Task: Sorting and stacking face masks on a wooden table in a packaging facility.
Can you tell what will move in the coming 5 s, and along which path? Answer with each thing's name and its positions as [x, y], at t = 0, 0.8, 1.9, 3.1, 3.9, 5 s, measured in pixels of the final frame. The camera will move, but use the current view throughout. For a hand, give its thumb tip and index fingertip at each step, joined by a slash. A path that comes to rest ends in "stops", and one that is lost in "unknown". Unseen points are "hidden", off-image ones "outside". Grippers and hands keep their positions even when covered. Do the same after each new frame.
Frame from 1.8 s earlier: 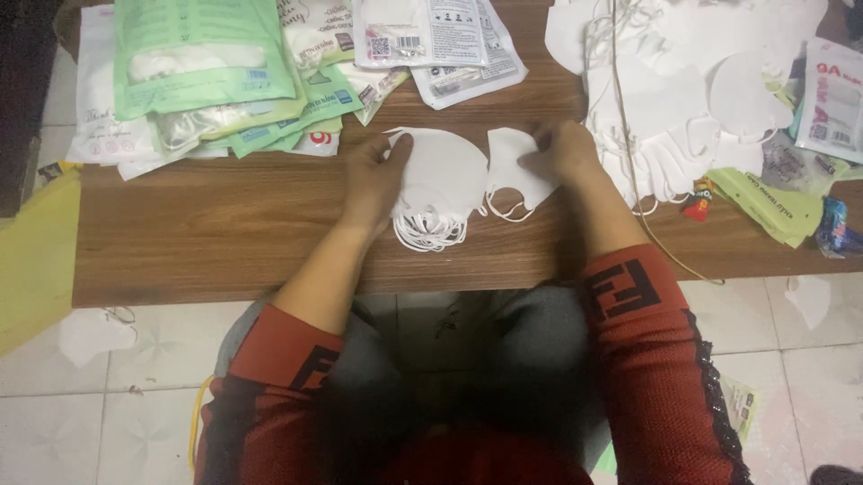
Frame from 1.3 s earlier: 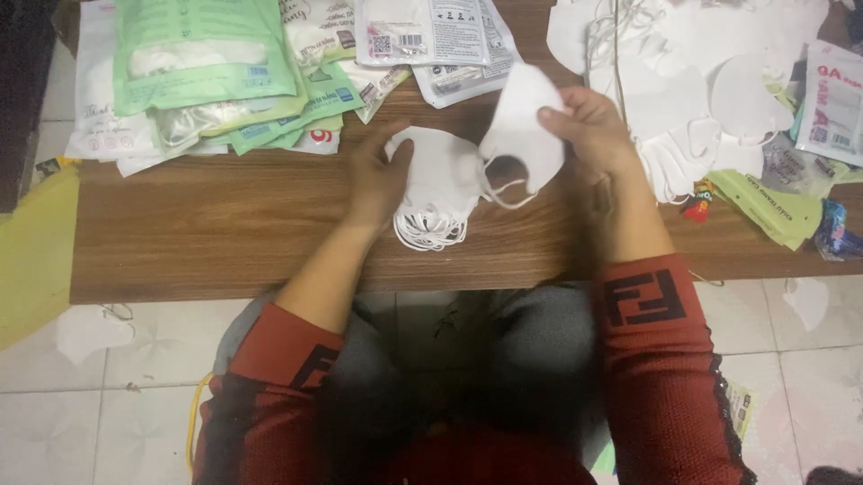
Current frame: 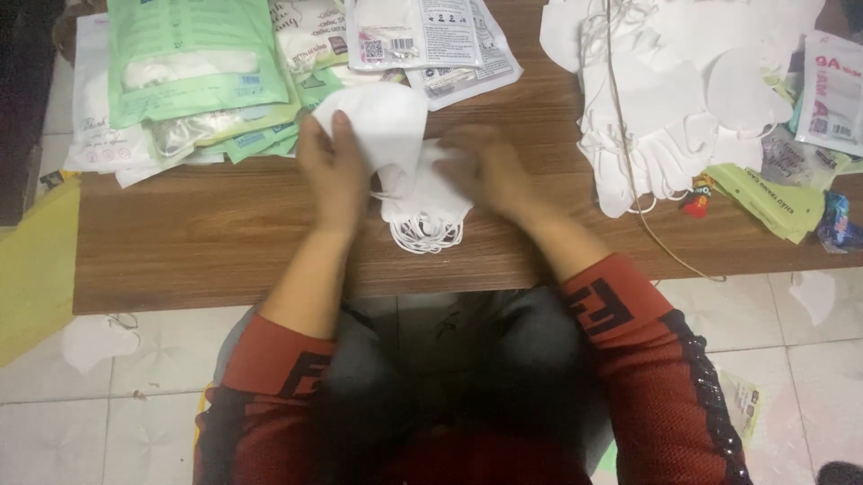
white face mask: [380, 127] [403, 142] [415, 159] hidden hidden hidden
stack of white face masks: [429, 193] [527, 151] [534, 165] stops
white face mask: hidden hidden [477, 157] [423, 161] [416, 160] hidden
white face mask: hidden hidden hidden [515, 144] [483, 171] [447, 190]
left hand: [333, 121]/[337, 118] [358, 124]/[369, 123] [403, 137]/[411, 139] [377, 131]/[385, 129] [390, 136]/[402, 135] [426, 155]/[423, 123]
right hand: [433, 162]/[434, 144] [530, 172]/[522, 143] [489, 130]/[492, 122] [512, 152]/[529, 119] [489, 144]/[491, 129] [445, 163]/[445, 156]

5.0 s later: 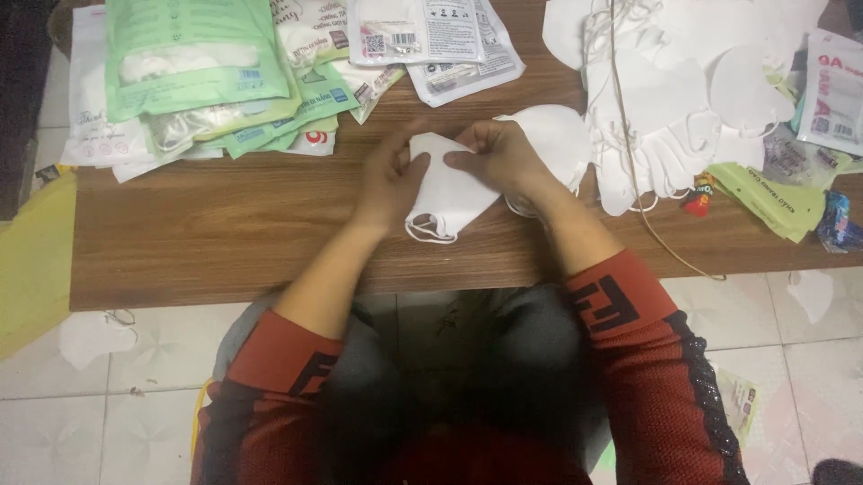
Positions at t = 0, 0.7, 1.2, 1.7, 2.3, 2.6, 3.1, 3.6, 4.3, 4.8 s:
white face mask: [449, 187] [443, 188] [440, 191] [433, 186] [421, 194] hidden hidden hidden hidden hidden
white face mask: hidden hidden hidden [529, 139] [474, 159] [451, 166] [443, 159] [467, 158] [445, 164] [443, 167]
left hand: [428, 153]/[426, 120] [425, 160]/[431, 143] [417, 170]/[431, 153] [414, 161]/[425, 148] [433, 140]/[424, 137] [424, 138]/[428, 140] [407, 130]/[421, 132] [409, 135]/[420, 149] [408, 150]/[418, 134] [406, 151]/[419, 140]
right hand: [448, 160]/[448, 153] [530, 153]/[558, 115] [524, 154]/[559, 88] [548, 133]/[548, 117] [488, 132]/[491, 118] [463, 147]/[463, 131] [476, 122]/[479, 112] [492, 124]/[488, 125] [536, 129]/[548, 106] [531, 154]/[577, 82]

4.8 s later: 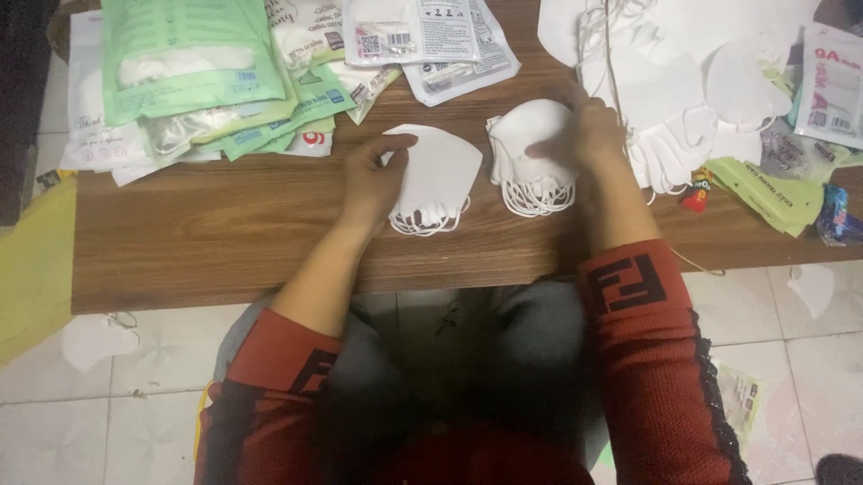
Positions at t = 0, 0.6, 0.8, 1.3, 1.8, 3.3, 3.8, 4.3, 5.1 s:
white face mask: [531, 135] [509, 99] [451, 133] [428, 159] [432, 168] hidden hidden hidden hidden
white face mask: hidden hidden hidden hidden [518, 151] [449, 178] [444, 177] [445, 176] [426, 175]
white face mask: hidden hidden hidden hidden hidden hidden hidden [521, 153] [484, 151]
left hand: [401, 151]/[414, 140] [403, 139]/[408, 135] [403, 126]/[412, 130] [391, 132]/[399, 131] [396, 141]/[403, 139] [417, 143]/[424, 150] [409, 142]/[416, 147] stops
right hand: [526, 152]/[571, 80] [546, 90]/[558, 87] [489, 126]/[486, 120] [528, 130]/[535, 118] [520, 165]/[547, 129] [456, 164]/[462, 153] [519, 168]/[537, 126] [521, 159]/[537, 133] [494, 156]/[497, 135]

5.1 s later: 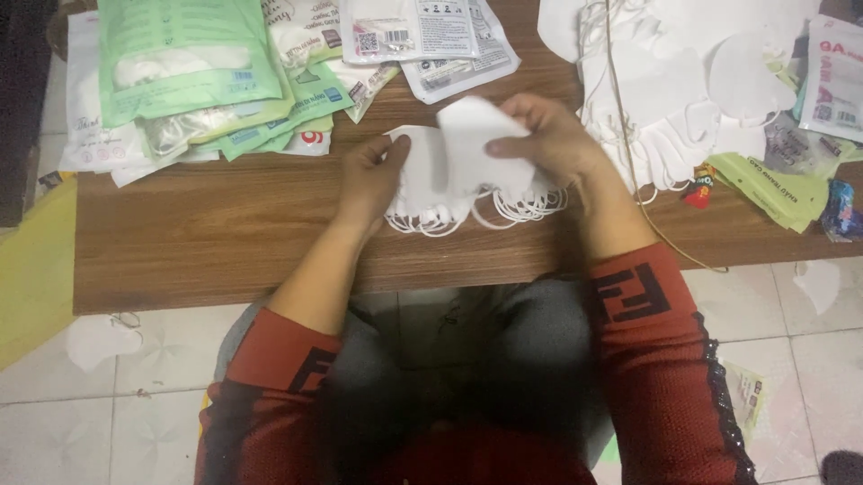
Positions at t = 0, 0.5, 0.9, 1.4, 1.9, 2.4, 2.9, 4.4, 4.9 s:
white face mask: [483, 145] [447, 164] [441, 166] [439, 168] [438, 167] hidden hidden hidden hidden
white face mask: hidden hidden hidden [521, 150] [537, 123] [450, 167] [443, 175] [431, 169] hidden
white face mask: hidden hidden hidden hidden hidden hidden hidden [511, 140] [451, 166]
right hand: [493, 151]/[496, 130] [447, 170]/[457, 148] [456, 173]/[465, 141] [519, 161]/[540, 120] [533, 138]/[539, 116] [443, 184]/[453, 156] [441, 187]/[453, 163] [522, 125]/[528, 117] [461, 152]/[466, 138]

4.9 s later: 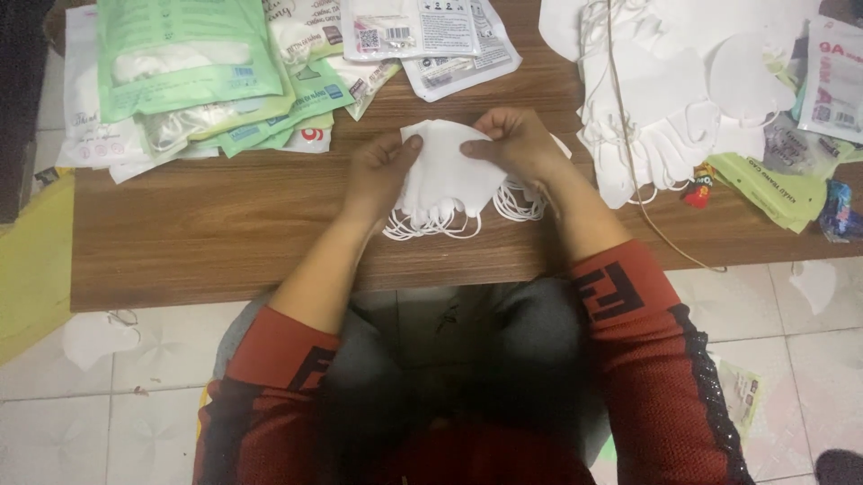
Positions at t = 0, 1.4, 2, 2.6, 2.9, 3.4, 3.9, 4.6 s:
white face mask: [452, 164] [442, 157] [432, 161] hidden hidden hidden hidden hidden
white face mask: hidden [518, 151] [524, 140] [442, 165] [439, 159] stops
left hand: [418, 137]/[422, 137] [418, 147]/[427, 133] [405, 155]/[416, 140] [417, 135]/[420, 138] stops
right hand: [462, 150]/[467, 137] [519, 162]/[537, 126] [540, 116]/[547, 111] [467, 144]/[467, 130] [520, 156]/[536, 129] [528, 153]/[539, 132] [542, 131]/[537, 123] [534, 146]/[531, 128]

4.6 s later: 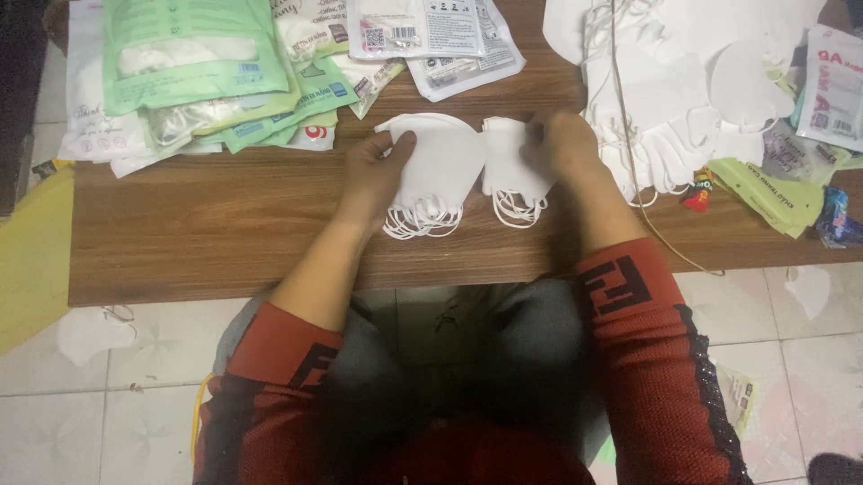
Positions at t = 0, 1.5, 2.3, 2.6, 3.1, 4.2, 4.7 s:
white face mask: [515, 154] [451, 172] [439, 161] [432, 160] hidden hidden hidden
white face mask: hidden hidden [514, 153] [521, 138] [463, 166] [438, 163] [434, 164]
left hand: [415, 132]/[417, 134] [428, 140]/[431, 150] [411, 129]/[416, 137] [404, 132]/[417, 141] [425, 140]/[428, 147] [404, 131]/[413, 142] [410, 132]/[416, 139]
right hand: [536, 149]/[534, 130] [463, 154]/[462, 146] [530, 150]/[534, 133] [528, 123]/[538, 116] [466, 153]/[474, 145] [529, 141]/[534, 126] [531, 141]/[534, 125]

